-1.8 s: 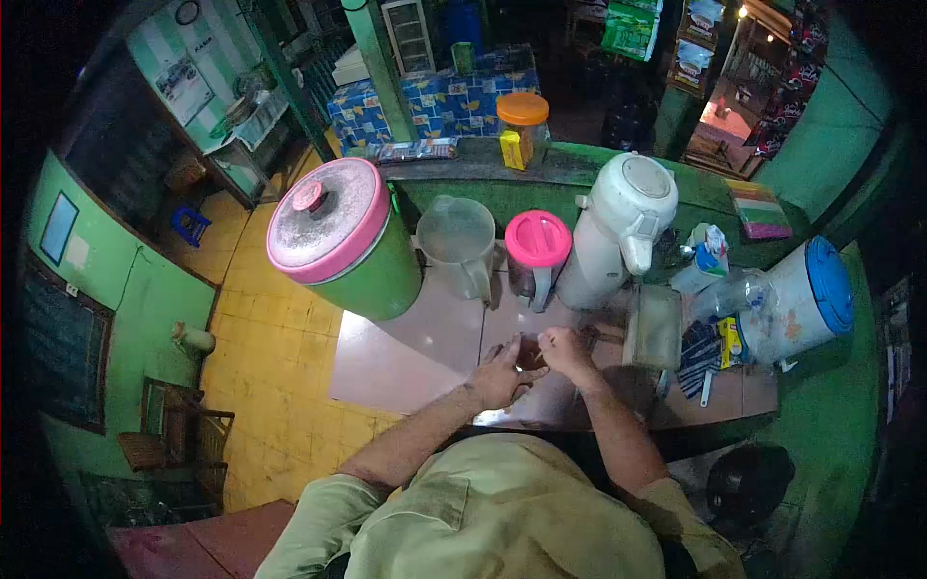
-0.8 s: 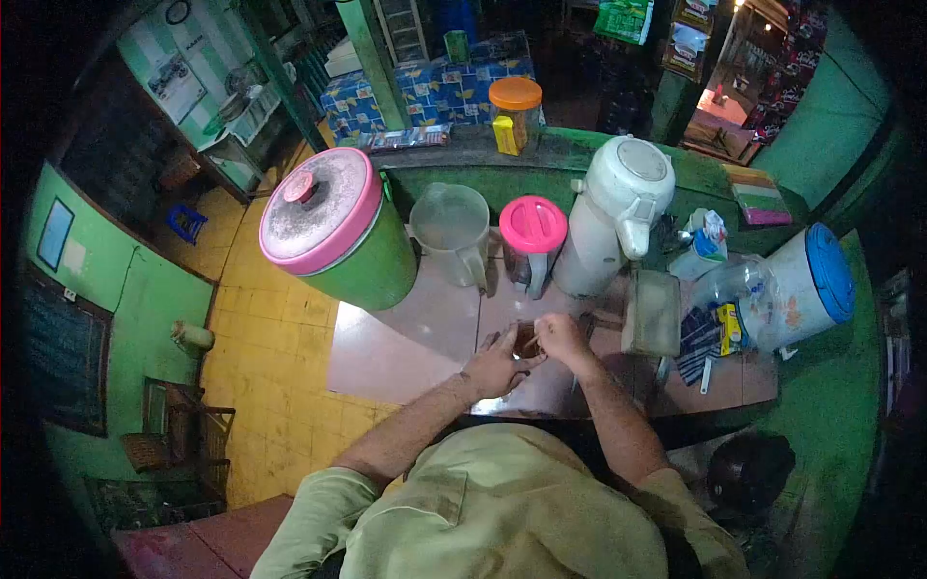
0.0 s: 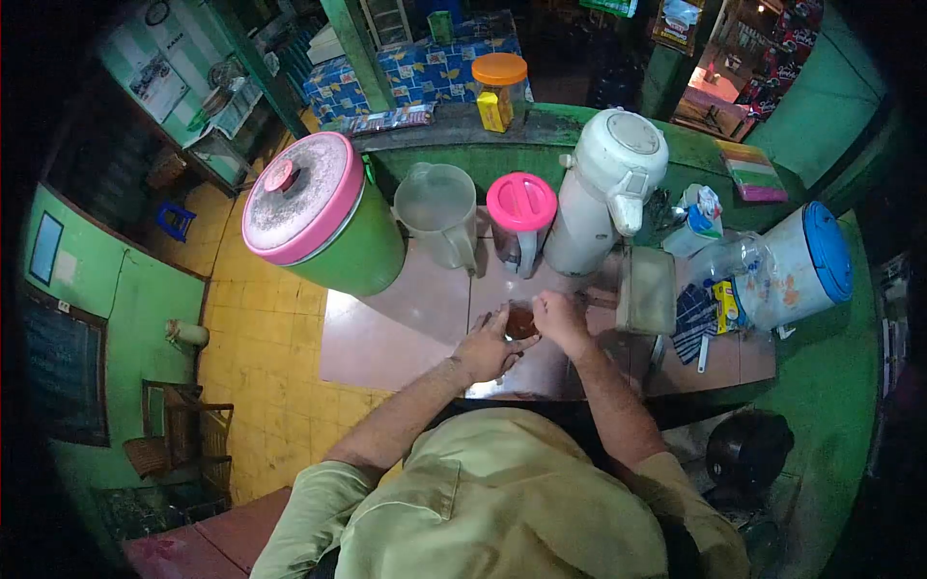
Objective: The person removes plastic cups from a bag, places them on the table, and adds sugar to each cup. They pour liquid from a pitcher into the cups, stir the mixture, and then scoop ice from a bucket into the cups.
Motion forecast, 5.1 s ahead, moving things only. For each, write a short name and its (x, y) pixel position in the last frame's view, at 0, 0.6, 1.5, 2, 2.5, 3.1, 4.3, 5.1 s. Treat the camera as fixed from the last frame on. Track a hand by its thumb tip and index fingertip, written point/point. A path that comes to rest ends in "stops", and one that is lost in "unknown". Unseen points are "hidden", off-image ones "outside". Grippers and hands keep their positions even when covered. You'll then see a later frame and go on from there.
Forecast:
small metal spoon: (522, 323) (521, 322) (524, 323) (523, 323) (522, 323) (524, 321) (518, 329) (473, 329)
left hand: (515, 356)/(536, 335) (517, 356)/(535, 337) (516, 357)/(535, 337) (517, 356)/(537, 337) (517, 357)/(535, 337) (516, 357)/(536, 338) (465, 357)/(471, 314) (440, 369)/(468, 351)
right hand: (535, 294)/(539, 302) (526, 298)/(531, 305) (531, 298)/(536, 304) (534, 296)/(541, 301) (531, 298)/(536, 305) (535, 298)/(539, 305) (530, 326)/(536, 330) (477, 314)/(484, 322)

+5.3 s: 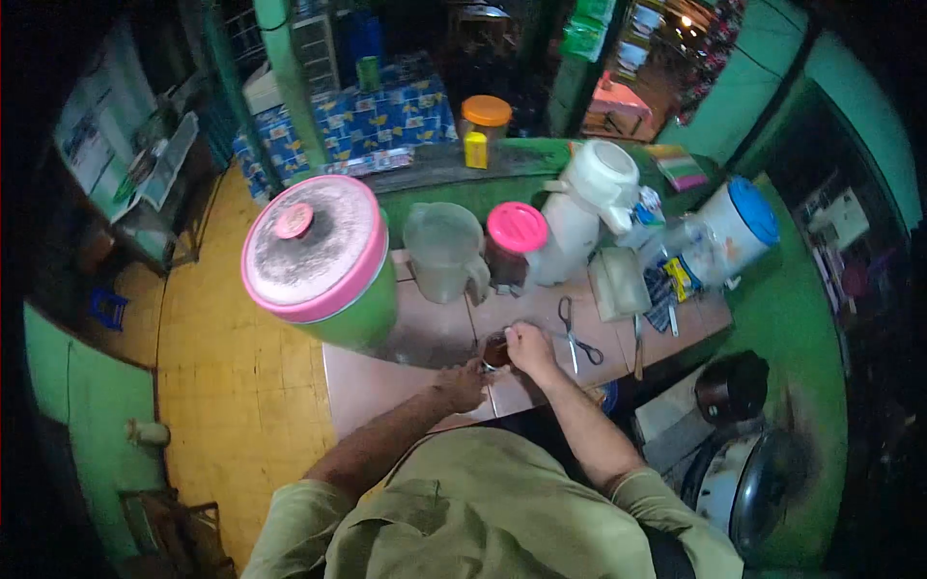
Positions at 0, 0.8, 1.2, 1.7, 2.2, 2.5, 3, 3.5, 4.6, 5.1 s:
clear plastic cup of dark drink: (495, 352) (510, 347) (509, 347) (509, 347) (511, 345) (513, 346) (515, 345) stops
left hand: (486, 392)/(508, 368) (492, 388)/(510, 367) (495, 388)/(514, 367) (495, 387)/(513, 366) (494, 388)/(510, 369) (497, 386)/(512, 367) (498, 383)/(513, 366) (495, 385)/(512, 367) (497, 384)/(518, 364) (502, 382)/(517, 366)

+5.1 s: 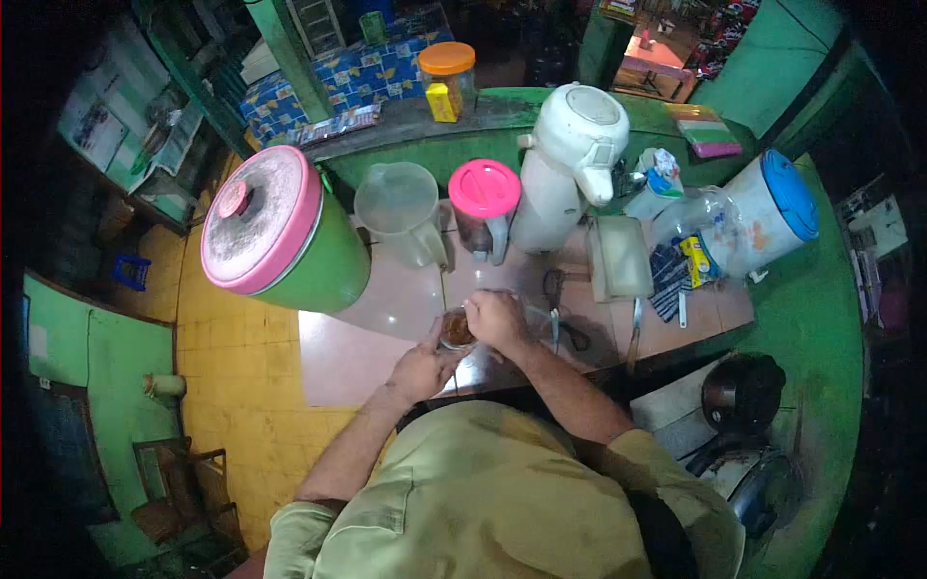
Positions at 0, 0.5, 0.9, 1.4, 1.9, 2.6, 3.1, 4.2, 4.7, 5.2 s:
clear plastic cup of dark drink: (504, 305) (504, 305) (504, 305) (504, 305) (504, 305) (418, 340) (429, 347) stops
clear plastic cup of dark drink: (456, 330) (457, 328) (460, 329) (465, 328) (435, 328) (361, 351) stops
small metal spoon: (462, 330) (464, 330) (504, 325) (562, 317) hidden hidden hidden hidden hidden hidden
round pink ice bucket lid: (259, 217) (259, 217) (259, 217) (259, 217) (259, 217) (259, 217) (259, 217) (359, 123) stops
turquoise plastic ice scoop: hidden hidden hidden hidden hidden hidden hidden (247, 251) (272, 260) (250, 233)
left hand: (453, 363)/(472, 347) (451, 366)/(466, 347) (458, 350)/(456, 314) (473, 343)/(465, 294) (441, 346)/(430, 290) (366, 369)/(341, 322) (198, 280)/(188, 264) (223, 269)/(211, 235) stops
right hand: (467, 304)/(475, 307) (475, 317)/(482, 322) (500, 372)/(501, 363) (569, 346)/(565, 335) (566, 295)/(578, 266) (402, 352)/(408, 303) (215, 254)/(204, 204) (335, 106)/(345, 87) (262, 252)/(269, 243) (259, 219)/(260, 216)

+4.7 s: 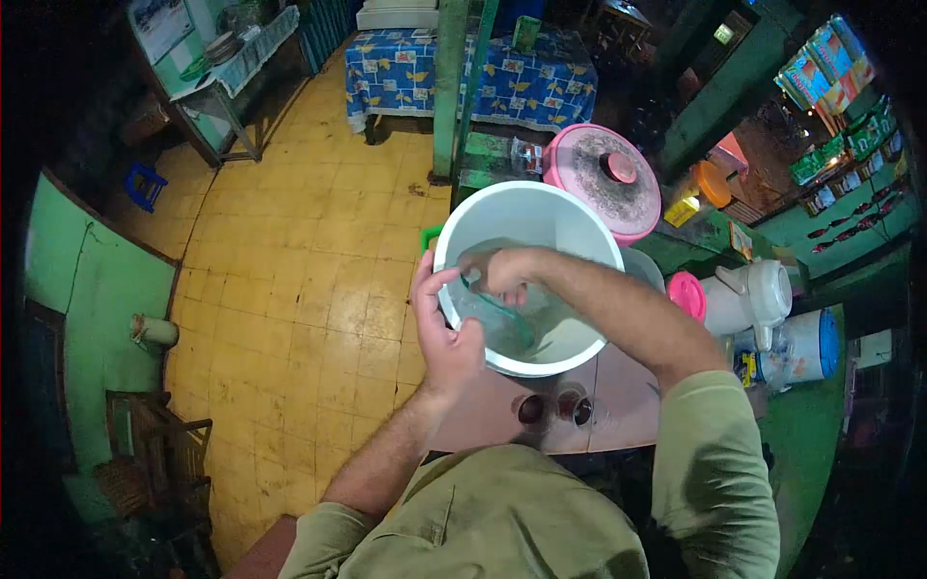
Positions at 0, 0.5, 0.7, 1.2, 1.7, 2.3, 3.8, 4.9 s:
turquoise plastic ice scoop: (507, 314) (512, 281) (506, 258) (486, 276) (506, 314) (585, 325) (482, 308) (630, 390)
right hand: (479, 292)/(470, 274) (510, 259)/(506, 253) (531, 254)/(531, 250) (513, 281)/(502, 271) (534, 296)/(538, 299) (626, 330)/(636, 345) (508, 290)/(502, 288) (668, 397)/(655, 390)

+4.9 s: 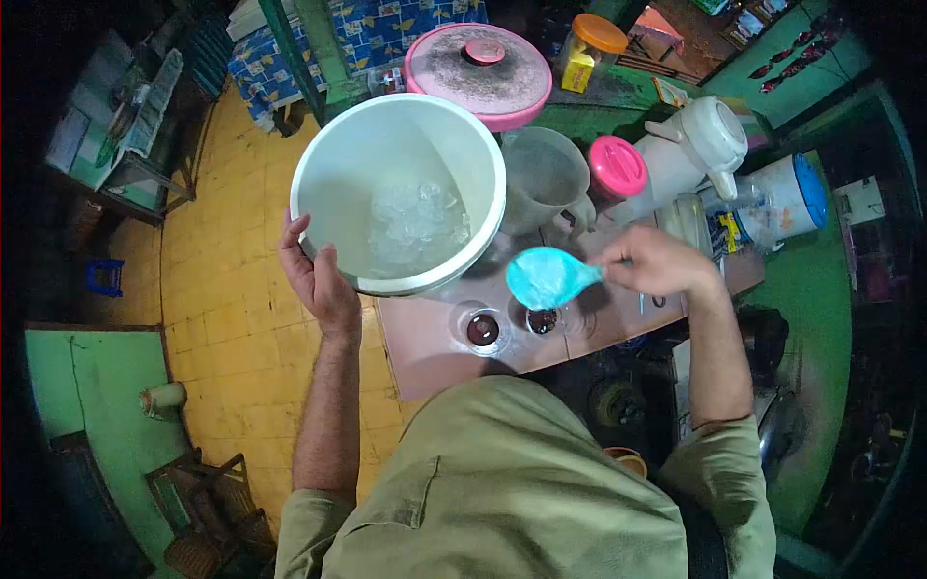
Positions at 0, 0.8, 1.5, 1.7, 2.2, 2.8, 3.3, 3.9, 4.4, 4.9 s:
turquoise plastic ice scoop: (555, 276) (394, 199) (371, 237) (392, 218) (386, 175) (383, 242) (362, 209) (421, 174) (572, 312) (363, 199)
left hand: (325, 245)/(306, 212) (331, 250)/(308, 219) (330, 248)/(307, 214) (328, 247)/(325, 209) (329, 246)/(318, 214) (328, 247)/(311, 219) (328, 245)/(314, 200) (328, 246)/(330, 208) (326, 246)/(328, 207) (329, 249)/(303, 213)
right hand: (606, 274)/(590, 270) (424, 188)/(426, 185) (400, 192)/(406, 195) (436, 178)/(426, 187) (432, 164)/(428, 160) (403, 212)/(397, 214) (413, 168)/(393, 179) (496, 174)/(471, 171) (602, 303)/(604, 296) (401, 188)/(404, 186)

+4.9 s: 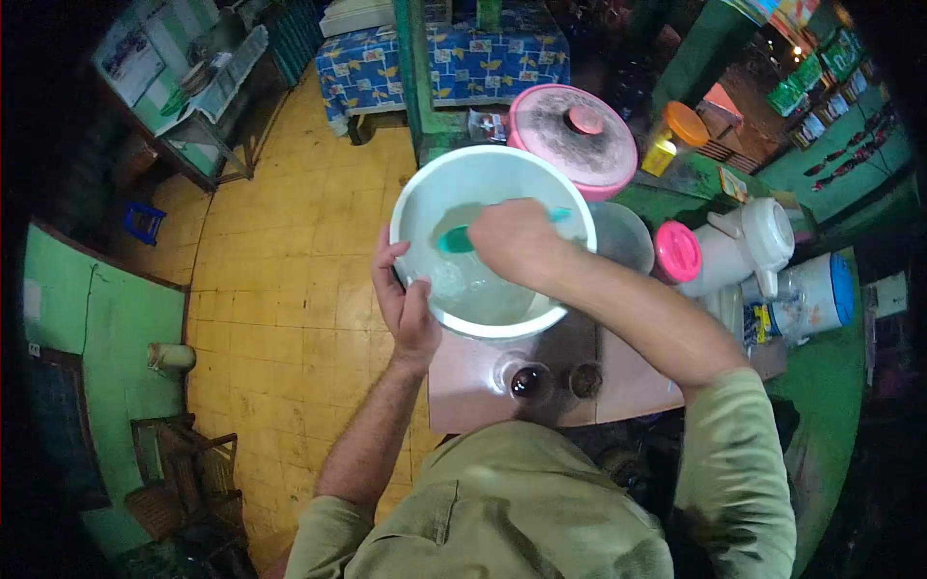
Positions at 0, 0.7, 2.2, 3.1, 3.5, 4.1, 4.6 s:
turquoise plastic ice scoop: (459, 240) (458, 283) (589, 361) (452, 287) (476, 283) (586, 379) (616, 335)
right hand: (498, 240)/(499, 238) (481, 256)/(481, 258) (628, 358)/(625, 347) (476, 264)/(473, 259) (537, 247)/(503, 256) (641, 373)/(610, 365) (674, 338)/(670, 326)

